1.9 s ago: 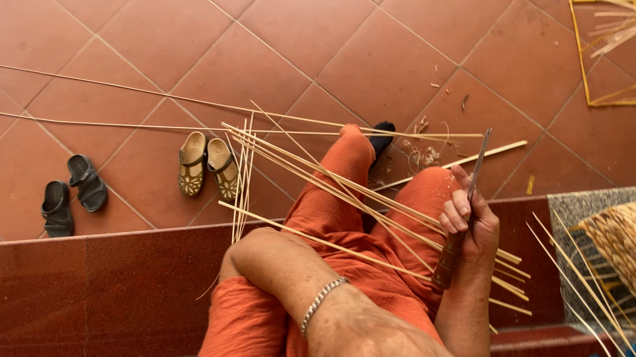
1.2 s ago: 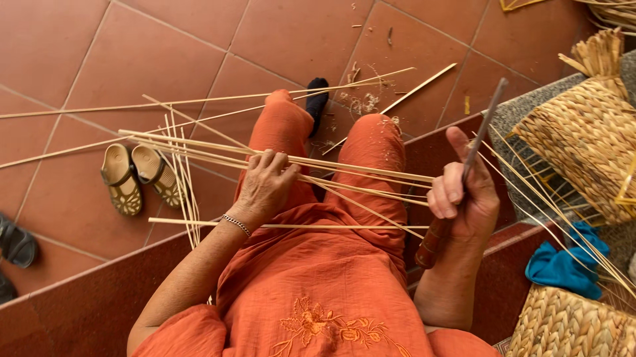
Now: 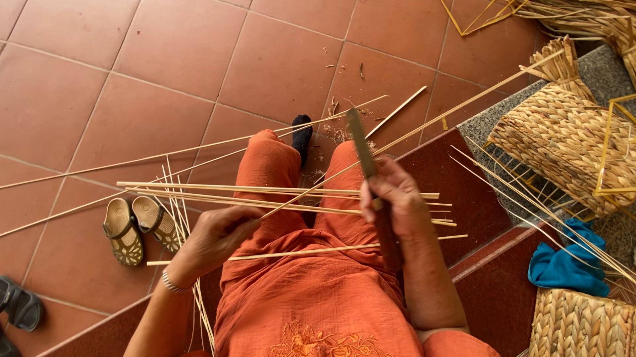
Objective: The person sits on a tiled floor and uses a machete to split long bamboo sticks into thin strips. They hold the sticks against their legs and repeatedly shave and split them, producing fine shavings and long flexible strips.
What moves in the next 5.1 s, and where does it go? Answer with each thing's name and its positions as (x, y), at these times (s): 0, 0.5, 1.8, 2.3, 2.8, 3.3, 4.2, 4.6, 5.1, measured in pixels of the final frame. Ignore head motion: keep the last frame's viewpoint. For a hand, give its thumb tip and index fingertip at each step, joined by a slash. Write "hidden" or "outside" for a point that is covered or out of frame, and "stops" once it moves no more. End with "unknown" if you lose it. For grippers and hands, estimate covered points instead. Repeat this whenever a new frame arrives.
machete with wooden handle: (374, 186) (312, 226) (324, 214) (343, 191) (366, 176) (306, 204) (334, 183) (356, 168) (324, 182)
long thin bamboo strip: (373, 155) (424, 98) (407, 120) (397, 130) (377, 153) (333, 167) (294, 195) (274, 204) (255, 212)
left hand: (259, 223)/(263, 217) (287, 214)/(296, 208) (272, 240)/(281, 237) (235, 256)/(244, 253) (187, 260)/(198, 254) (275, 212)/(275, 203) (242, 233)/(243, 230) (215, 242)/(216, 237) (246, 223)/(251, 211)
right hand: (371, 178)/(363, 157) (309, 224)/(297, 204) (323, 211)/(319, 197) (341, 189)/(338, 178) (364, 170)/(361, 159) (302, 201)/(301, 190) (336, 179)/(332, 171) (356, 162)/(355, 155) (321, 181)/(321, 177)

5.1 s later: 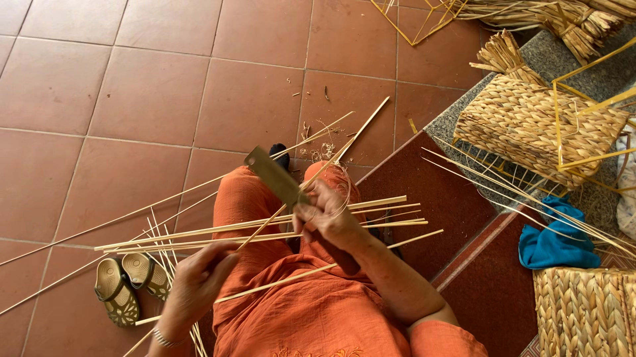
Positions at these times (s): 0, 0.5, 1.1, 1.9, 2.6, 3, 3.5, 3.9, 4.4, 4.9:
machete with wooden handle: (302, 206) (326, 193) (323, 199) (359, 179) (313, 204) (316, 199) (352, 181) (293, 235) (303, 221) (319, 201)
long thin bamboo strip: (238, 249) (224, 259) (210, 262) (100, 213) (199, 187) (317, 154) (367, 120) (374, 105) (368, 112) (357, 134)
left hand: (235, 260)/(239, 247) (234, 257)/(236, 250) (224, 254)/(226, 248) (78, 238)/(72, 235) (171, 206)/(169, 206) (251, 219)/(255, 209) (232, 232)/(233, 222) (268, 235)/(271, 223) (257, 250)/(261, 238) (229, 269)/(233, 255)
right hand: (299, 205)/(299, 202) (324, 188)/(318, 178) (321, 193)/(313, 179) (358, 168)/(345, 152) (309, 194)/(290, 178) (312, 190)/(299, 165) (353, 170)/(341, 139) (289, 232)/(276, 216) (301, 217)/(293, 208) (317, 195)/(310, 189)

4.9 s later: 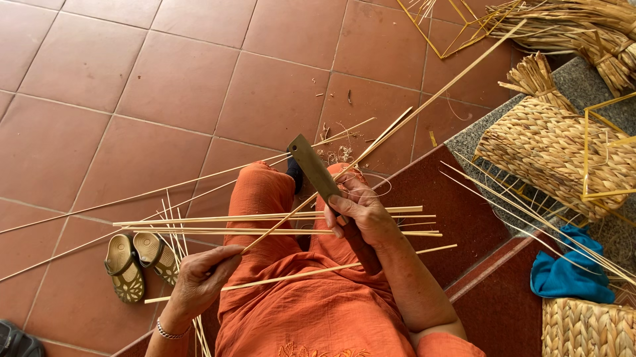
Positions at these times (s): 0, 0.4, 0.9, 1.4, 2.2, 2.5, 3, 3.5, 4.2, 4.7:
machete with wooden handle: (335, 202) (296, 237) (310, 222) (326, 206) (347, 184) (301, 217) (330, 202) (296, 228) (367, 185) (340, 220)
long thin bamboo strip: (380, 141) (371, 140) (353, 158) (310, 200) (284, 210) (253, 234) (239, 247) (230, 262) (223, 255) (201, 266)
left hand: (237, 259)/(242, 246) (271, 240)/(275, 225) (259, 251)/(264, 239) (237, 265)/(241, 251) (202, 275)/(207, 260) (244, 249)/(248, 235) (246, 247)/(250, 237) (262, 239)/(265, 232) (243, 247)/(245, 237) (239, 245)/(238, 236)
right hand: (333, 196)/(327, 190) (292, 235)/(283, 223) (306, 219)/(303, 213) (324, 201)/(319, 193) (345, 176)/(338, 169) (299, 215)/(295, 203) (325, 195)/(321, 191) (293, 225)/(289, 221) (365, 169)/(354, 165) (341, 200)/(319, 171)

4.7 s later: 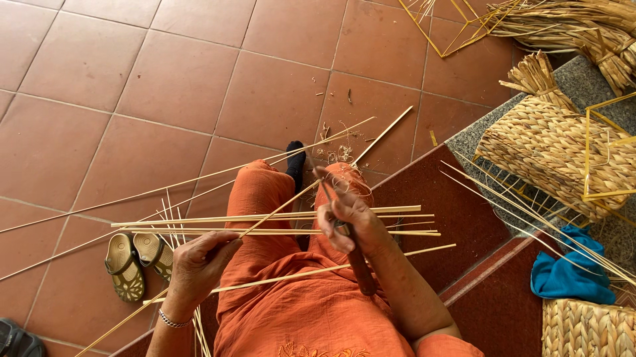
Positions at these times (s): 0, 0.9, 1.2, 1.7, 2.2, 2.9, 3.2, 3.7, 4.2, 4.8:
machete with wooden handle: (339, 220) (326, 241) (324, 245) (331, 253) (319, 259) (322, 261) (320, 261) (320, 264) stops
long thin bamboo strip: (200, 266) (169, 296) (191, 274) (175, 272) (172, 282) (164, 286) (164, 284) (177, 282) (163, 288) (182, 274)
left hand: (238, 244)/(237, 236) (269, 229)/(270, 222) (273, 227)/(276, 216) (275, 239)/(278, 229) (279, 243)/(281, 237) (281, 244)/(283, 236) (281, 245)/(282, 239) (284, 248)/(281, 244) (287, 250)/(281, 248) (281, 254)/(277, 251)
right hand: (340, 200)/(317, 171) (326, 223)/(298, 200) (327, 229)/(294, 206) (335, 238)/(308, 237) (322, 239)/(288, 238) (331, 240)/(290, 234) (329, 242)/(290, 235) (331, 243)/(291, 239) (330, 246)/(297, 241) (330, 246)/(290, 239)

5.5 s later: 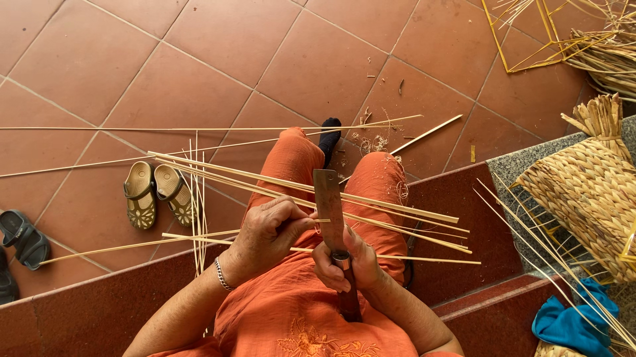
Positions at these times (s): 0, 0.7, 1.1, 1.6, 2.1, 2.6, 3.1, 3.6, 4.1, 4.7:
machete with wooden handle: (337, 243) (342, 240) (390, 208) (375, 204) (388, 202) (347, 224) (362, 228) (357, 234) stops
long thin bamboo strip: (186, 238) (187, 223) (185, 209) (185, 184) (184, 160) (208, 185) (219, 180) (219, 179) (224, 177) (195, 178)
left hand: (313, 224)/(300, 223) (299, 221)/(294, 218) (236, 203)/(236, 198) outside (76, 149)/(88, 151) (306, 196)/(306, 175) (319, 195)/(322, 186) (322, 197)/(322, 191) stops
right hand: (352, 223)/(310, 212) (360, 218)/(316, 211) (413, 185)/(369, 165) (395, 184)/(362, 158) (410, 183)/(378, 186) (364, 205)/(329, 195) (382, 208)/(340, 182) (378, 215)/(335, 193) stops

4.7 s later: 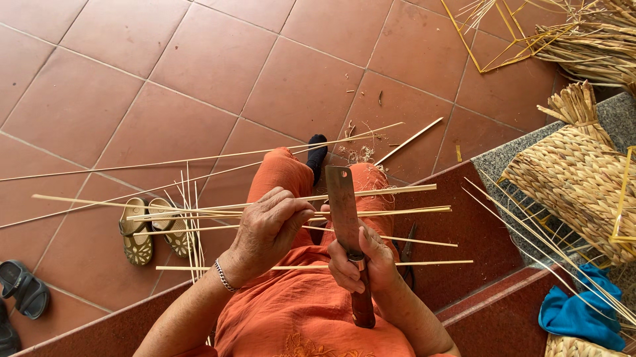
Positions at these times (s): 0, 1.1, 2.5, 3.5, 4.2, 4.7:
machete with wooden handle: (350, 246) (346, 247) (341, 248) (331, 249) hidden hidden
long thin bamboo strip: (183, 209) (173, 217) (197, 230) (198, 235) (176, 263) (194, 255)
left hand: (312, 212)/(306, 209) (314, 219)/(307, 218) (315, 228)/(309, 225) (304, 233)/(294, 230) (217, 350)/(207, 350) (246, 322)/(239, 286)
right hand: (368, 224)/(324, 207) (363, 227)/(322, 211) (361, 227)/(322, 224) (346, 233)/(302, 228) (373, 351)/(323, 356) (389, 328)/(339, 331)

